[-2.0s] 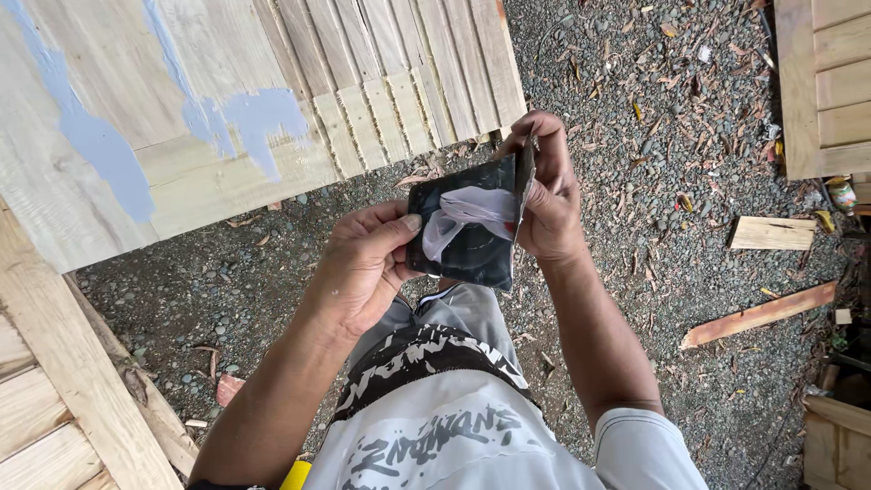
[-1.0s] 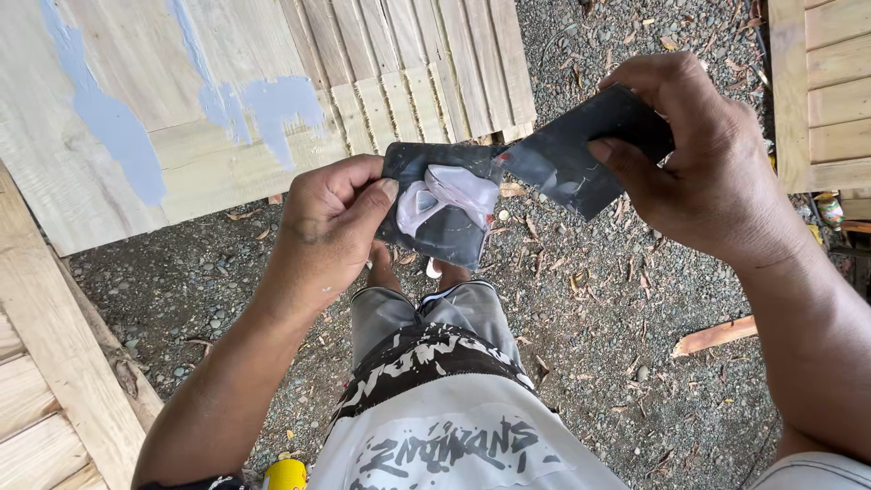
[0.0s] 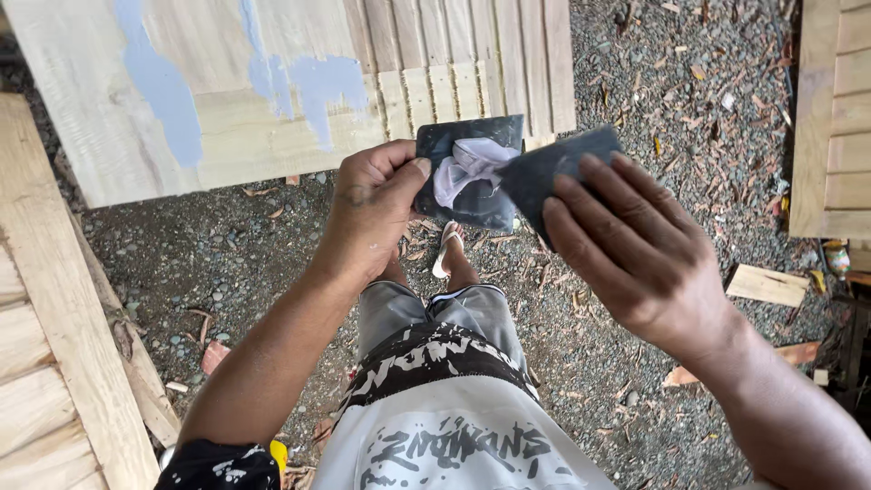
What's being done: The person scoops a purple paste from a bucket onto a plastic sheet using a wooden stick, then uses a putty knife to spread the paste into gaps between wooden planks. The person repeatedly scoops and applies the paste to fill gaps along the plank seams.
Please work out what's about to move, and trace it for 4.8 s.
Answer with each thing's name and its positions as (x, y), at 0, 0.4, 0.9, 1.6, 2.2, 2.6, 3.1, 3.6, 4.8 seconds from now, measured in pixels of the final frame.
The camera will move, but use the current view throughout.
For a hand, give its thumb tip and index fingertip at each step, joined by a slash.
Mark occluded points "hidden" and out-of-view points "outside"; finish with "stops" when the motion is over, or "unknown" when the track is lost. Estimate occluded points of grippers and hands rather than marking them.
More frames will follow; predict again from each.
square metal scraper plate with a mound of purple filler: (468, 170) (459, 155) (458, 180) (437, 164) (442, 172) (462, 173) (485, 192) (417, 166) (429, 195)
dark flat metal putty scraper: (558, 180) (523, 181) (567, 178) (473, 181) (515, 177) (503, 207) (559, 213) (602, 200) (516, 237)
left hand: (429, 159)/(443, 169) (419, 161)/(436, 165) (423, 173)/(424, 199) (390, 153)/(410, 154) (394, 154)/(407, 158) (410, 175)/(424, 170) (432, 180)/(446, 172) (376, 157)/(394, 161) (378, 227)/(376, 190)
right hand: (551, 221)/(541, 209) (532, 210)/(513, 205) (585, 166)/(585, 157) (496, 197)/(474, 197) (503, 223)/(489, 216) (511, 250)/(498, 243) (547, 254)/(541, 248) (633, 208)/(646, 188) (526, 261)/(536, 240)

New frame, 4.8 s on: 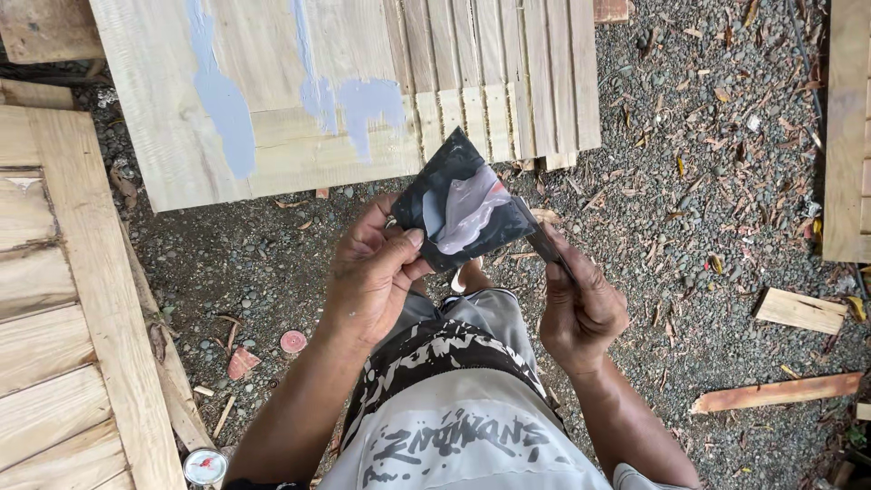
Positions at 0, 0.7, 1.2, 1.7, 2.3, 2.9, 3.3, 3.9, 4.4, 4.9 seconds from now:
square metal scraper plate with a mound of purple filler: (463, 203) (481, 190) (429, 180) (425, 201) (442, 215) (453, 194) (440, 180) (481, 167) (558, 110) (551, 76)
dark flat metal putty scraper: (544, 242) (546, 256) (616, 233) (581, 208) (545, 178) (505, 210) (503, 202) (546, 158) (627, 78) (604, 64)
left hand: (415, 232)/(415, 198) (428, 225)/(429, 193) (384, 204)/(387, 162) (380, 216)/(390, 174) (396, 218)/(410, 176) (414, 201)/(425, 164) (407, 192)/(421, 156) (453, 174)/(459, 143) (527, 118)/(522, 95) (524, 92)/(512, 71)
right hand: (554, 265)/(563, 245) (565, 273)/(572, 257) (651, 217)/(667, 201) (608, 198)/(616, 176) (556, 161)/(547, 152) (545, 219)/(532, 205) (504, 240)/(484, 234) (565, 188)/(540, 186) (648, 96)/(629, 94) (622, 32)/(616, 41)

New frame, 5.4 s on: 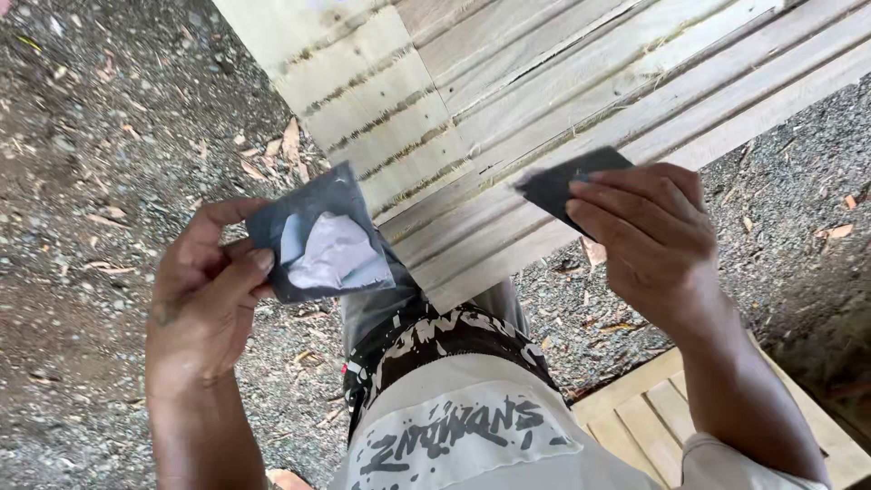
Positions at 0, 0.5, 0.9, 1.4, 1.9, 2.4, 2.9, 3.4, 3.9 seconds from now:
square metal scraper plate with a mound of purple filler: (321, 237) (356, 267) (357, 264) (351, 272) (344, 273) (292, 276) (282, 287) (271, 277) (373, 260)
dark flat metal putty scraper: (576, 188) (530, 177) (533, 176) (561, 172) (571, 172) (469, 206) (442, 231) (461, 259) (764, 319)
left hand: (264, 253)/(267, 205) (304, 287)/(300, 245) (303, 287)/(299, 243) (302, 294)/(296, 254) (297, 299)/(290, 263) (240, 310)/(234, 267) (231, 310)/(225, 271) (220, 305)/(213, 266) (326, 291)/(326, 259)
right hand: (605, 207)/(581, 210) (535, 211)/(518, 208) (540, 206)/(523, 206) (557, 204)/(546, 207) (565, 208)/(553, 214) (468, 249)/(455, 245) (440, 269)/(425, 264) (474, 291)/(452, 290) (786, 347)/(808, 333)

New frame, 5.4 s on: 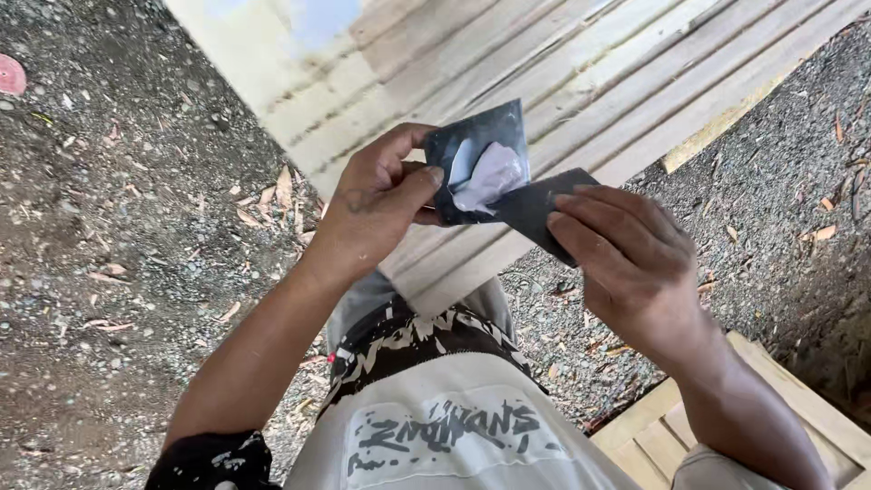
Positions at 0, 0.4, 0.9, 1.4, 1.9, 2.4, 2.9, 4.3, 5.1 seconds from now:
square metal scraper plate with a mound of purple filler: (478, 163) (628, 175) (604, 151) (619, 105) (612, 131) (580, 150) (570, 169) stops
dark flat metal putty scraper: (551, 212) (688, 210) (797, 33) outside outside outside outside (671, 27) (671, 40)
left hand: (438, 173)/(449, 146) (594, 180)/(600, 160) (569, 161)/(562, 128) (591, 136)/(579, 111) (600, 177)/(584, 159) (574, 195)/(558, 181) (569, 215)/(553, 203) (576, 218)/(558, 205) (571, 225)/(553, 213)
right hand: (586, 233)/(560, 220) (738, 211)/(710, 210) (847, 13)/(820, 18) outside outside outside outside outside (705, 10)/(714, 9)

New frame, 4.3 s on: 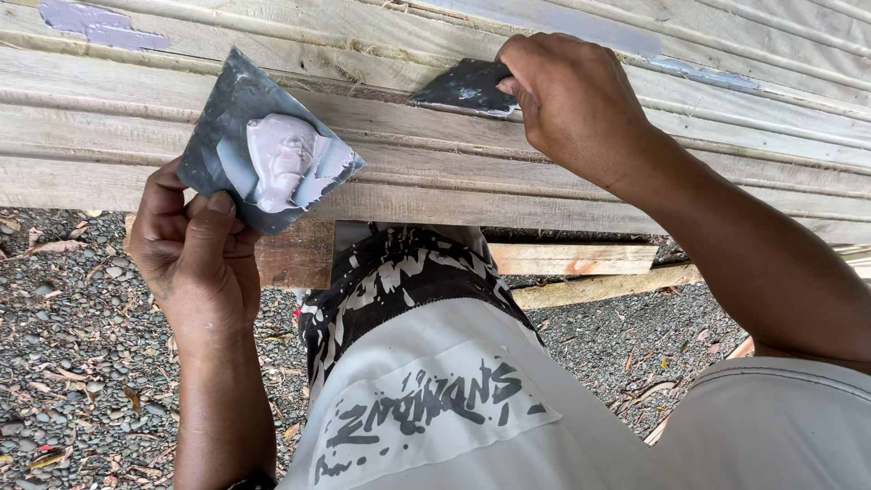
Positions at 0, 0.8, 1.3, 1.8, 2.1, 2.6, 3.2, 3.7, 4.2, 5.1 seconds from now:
square metal scraper plate with a mound of purple filler: (268, 144) (265, 149) (253, 151) (259, 152) (261, 154) (352, 151) (444, 160) (418, 159) (416, 163) (419, 168)
dark flat metal putty scraper: (470, 87) (462, 101) (488, 81) (477, 110) (519, 79) (715, 138) (681, 196) (598, 125) (591, 135) (583, 134)
left hand: (220, 198)/(210, 166) (215, 206)/(202, 174) (208, 207)/(197, 180) (213, 207)/(201, 180) (211, 210)/(198, 180) (299, 181)/(297, 151) (394, 176)/(404, 151) (372, 174)/(381, 147) (366, 178)/(374, 149) (369, 184)/(373, 157)
right hand: (509, 82)/(519, 86) (504, 96)/(508, 98) (525, 83)/(528, 89) (522, 99)/(523, 102) (560, 89)/(567, 87) (778, 159)/(764, 135) (701, 212)/(740, 166) (596, 152)/(576, 131) (577, 159)/(558, 147) (567, 162)/(551, 152)

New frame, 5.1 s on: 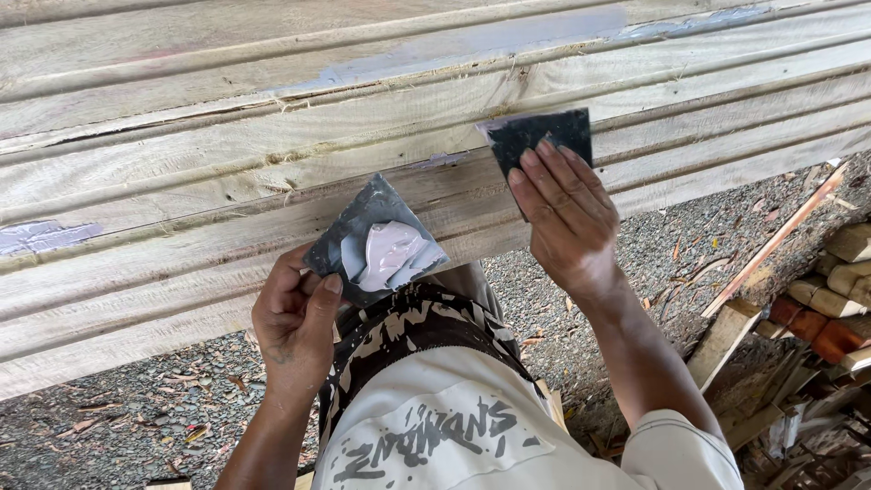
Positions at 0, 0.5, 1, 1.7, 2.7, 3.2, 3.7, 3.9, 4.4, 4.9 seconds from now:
square metal scraper plate with a mound of purple filler: (376, 244) (359, 246) (285, 262) (114, 295) (80, 345) (92, 363) (93, 319) (96, 305) (73, 306) (54, 309)
dark flat metal putty scraper: (540, 155) (498, 162) (458, 175) (412, 230) (201, 418) (120, 438) (188, 308) (205, 252) (257, 248) (233, 235)
left hand: (331, 281)/(328, 250) (315, 282)/(311, 254) (241, 310)/(234, 280) (70, 358)/(55, 340) (24, 381)/(22, 346) (35, 390)/(56, 352) (36, 355)/(45, 313) (33, 345)/(40, 301) (2, 351)/(9, 306) outside
right hand: (529, 188)/(508, 184) (495, 199)/(469, 194) (451, 214)/(424, 208) (407, 260)/(377, 260) (233, 436)/(219, 414) (179, 464)/(140, 454) (246, 342)/(196, 328) (255, 280)/(208, 263) (264, 273)/(233, 260) (271, 256)/(227, 241)

